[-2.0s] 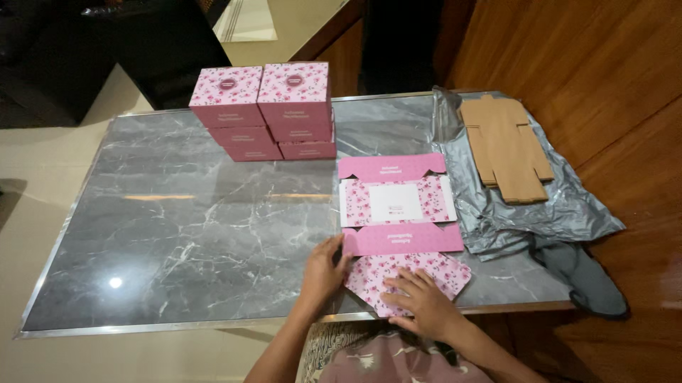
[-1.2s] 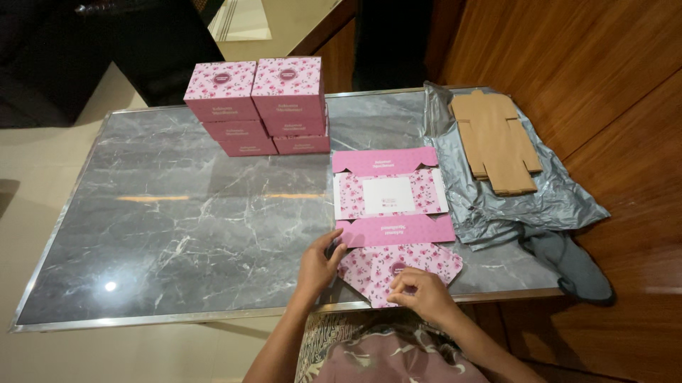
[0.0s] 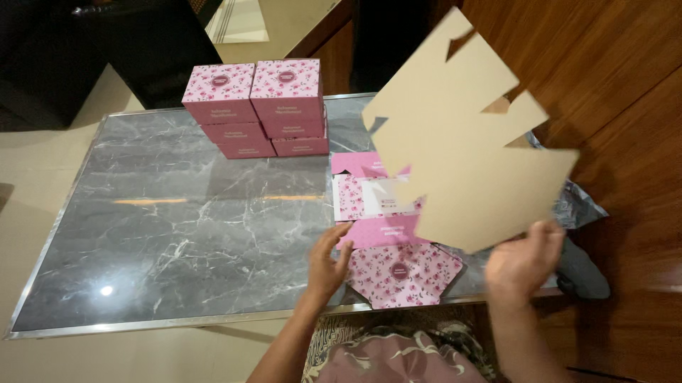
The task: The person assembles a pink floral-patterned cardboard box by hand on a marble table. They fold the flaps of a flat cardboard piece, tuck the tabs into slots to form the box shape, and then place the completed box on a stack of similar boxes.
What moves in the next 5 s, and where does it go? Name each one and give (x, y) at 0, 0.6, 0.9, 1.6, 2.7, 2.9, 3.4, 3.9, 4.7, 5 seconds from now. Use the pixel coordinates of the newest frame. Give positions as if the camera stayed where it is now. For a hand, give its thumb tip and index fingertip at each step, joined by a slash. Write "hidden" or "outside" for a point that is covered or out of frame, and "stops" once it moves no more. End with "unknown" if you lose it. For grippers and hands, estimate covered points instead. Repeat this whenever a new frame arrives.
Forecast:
pink floral cardboard box blank: (460, 138) (392, 196) stops
left hand: (353, 242)/(351, 225) (396, 275)/(398, 263) (377, 279)/(385, 269) (376, 271)/(375, 267) (392, 304)/(389, 256) (391, 308)/(387, 256) (349, 256)/(347, 234) (351, 249)/(342, 225) (377, 250)/(377, 238) (394, 253)/(391, 240)
right hand: (534, 223)/(536, 222) (442, 274)/(456, 254) (426, 279)/(427, 265) (409, 268)/(409, 263) (394, 279)/(393, 253) (395, 294)/(403, 254) (439, 258)/(458, 227) (434, 251)/(446, 222) (456, 241)/(464, 219) (456, 247)/(463, 226)

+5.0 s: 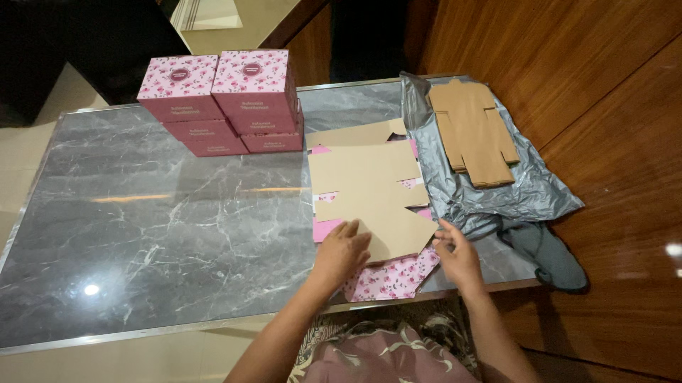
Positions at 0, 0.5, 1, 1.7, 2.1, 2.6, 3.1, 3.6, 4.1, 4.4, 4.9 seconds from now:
left hand: (371, 253)/(368, 239) (392, 258)/(388, 228) (396, 253)/(401, 227) (387, 249)/(397, 222) (388, 244)/(396, 224) (316, 250)/(305, 228) (313, 244)/(305, 224) (340, 246)/(332, 225) (399, 267)/(372, 228) (405, 278)/(376, 232) (397, 252)/(388, 211)
right hand: (434, 242)/(441, 220) (436, 238)/(439, 219) (408, 245)/(424, 215) (385, 246)/(399, 209) (387, 270)/(400, 224) (385, 263)/(389, 230) (368, 265)/(369, 257) (360, 288)/(360, 242) (384, 280)/(380, 266) (387, 261)/(389, 252) (387, 248)/(386, 242)

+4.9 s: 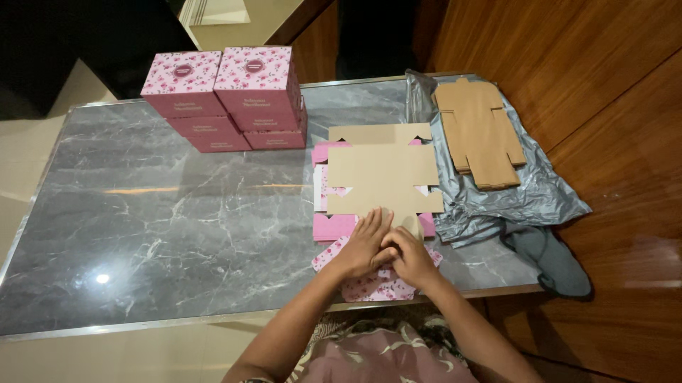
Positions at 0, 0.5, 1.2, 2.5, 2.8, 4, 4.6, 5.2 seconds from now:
pink floral cardboard box blank: (384, 190) (389, 192) (385, 197) (377, 201) (374, 202) (375, 198) (382, 194) (384, 192)
left hand: (399, 253)/(391, 211) (361, 239)/(359, 194) (347, 234)/(343, 186) (391, 245)/(381, 203) (394, 249)/(382, 210) (320, 233)/(326, 223) (334, 211)/(340, 196) (380, 209)/(372, 190)
right hand: (388, 248)/(388, 243) (448, 221)/(464, 199) (455, 208)/(440, 199) (379, 242)/(391, 213) (382, 230)/(386, 201) (359, 256)/(354, 234) (370, 226)/(364, 209) (375, 229)/(372, 217)

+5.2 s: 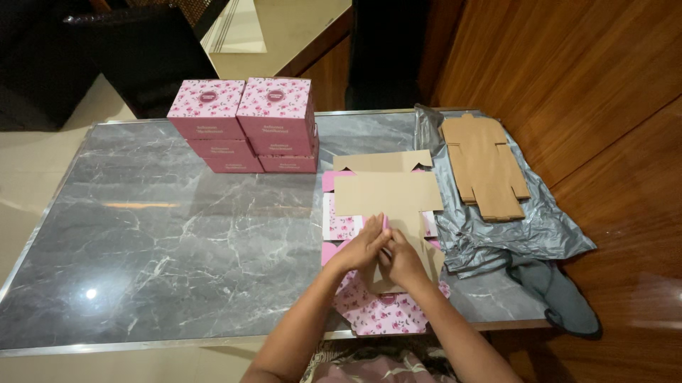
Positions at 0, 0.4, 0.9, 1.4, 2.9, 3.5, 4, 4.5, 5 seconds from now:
pink floral cardboard box blank: (392, 217) (392, 218) (393, 217) (391, 219) (384, 262) (377, 256) (377, 259) (378, 258) (382, 256)
left hand: (388, 234)/(380, 215) (359, 212)/(355, 198) (347, 214)/(336, 207) (324, 227)/(328, 221) (358, 248)/(343, 217) (338, 235)/(322, 211) (382, 240)/(360, 205) (392, 229)/(372, 199) (379, 213)/(368, 193)
right hand: (382, 253)/(380, 241) (417, 233)/(412, 223) (441, 197)/(449, 181) (443, 199)/(441, 191) (390, 250)/(400, 219) (384, 239)/(397, 205) (371, 260)/(372, 224) (374, 262)/(380, 217) (424, 198)/(421, 192)

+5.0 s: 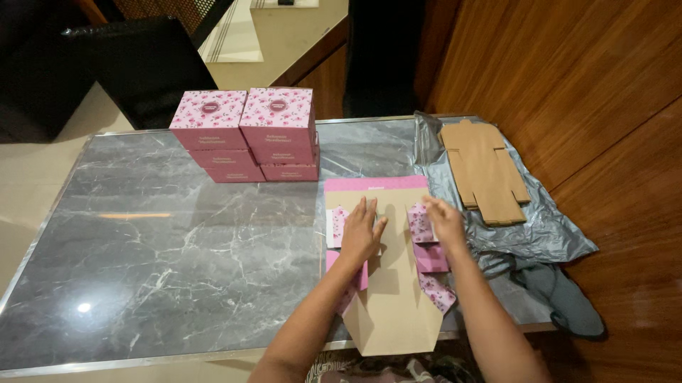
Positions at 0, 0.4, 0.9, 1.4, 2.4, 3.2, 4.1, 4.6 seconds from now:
left hand: (384, 221)/(372, 200) (384, 220)/(375, 200) (386, 223)/(385, 204) (385, 222)/(385, 204) (319, 196)/(302, 185) (309, 206)/(300, 196) (389, 218)/(372, 188) (359, 220)/(348, 190)
right hand: (428, 205)/(424, 198) (414, 202)/(419, 188) (422, 183)/(424, 175) (407, 202)/(419, 185) (366, 220)/(384, 194) (366, 225)/(363, 207) (375, 235)/(373, 199) (398, 220)/(406, 189)

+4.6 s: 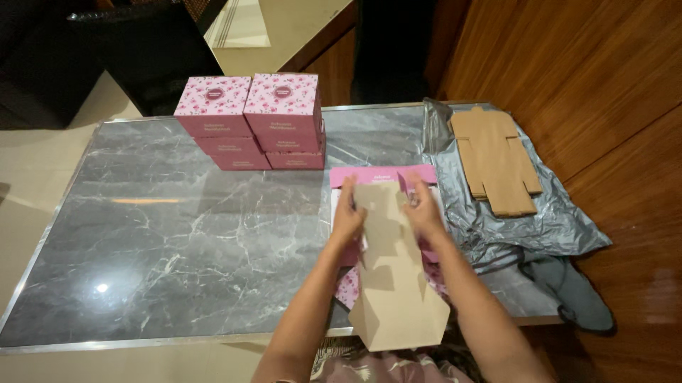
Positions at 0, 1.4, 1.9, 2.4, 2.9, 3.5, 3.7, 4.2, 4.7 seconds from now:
pink floral cardboard box blank: (390, 257) (390, 244) (391, 246) (414, 246) (421, 248) (423, 246) (425, 243) (430, 241) (428, 233)
left hand: (363, 205)/(352, 175) (331, 259)/(323, 230) (332, 261)/(307, 225) (333, 239)/(336, 226) (363, 264)/(352, 223) (359, 271)/(349, 223) (369, 249)/(359, 219) (416, 272)/(388, 233) (418, 229)/(388, 198)
right hand: (403, 205)/(411, 174) (401, 301)/(381, 267) (393, 291)/(387, 252) (379, 278)/(368, 249) (390, 262)/(371, 245) (374, 254)/(378, 206) (371, 251)/(380, 208) (395, 220)/(386, 207) (394, 211)/(388, 193)

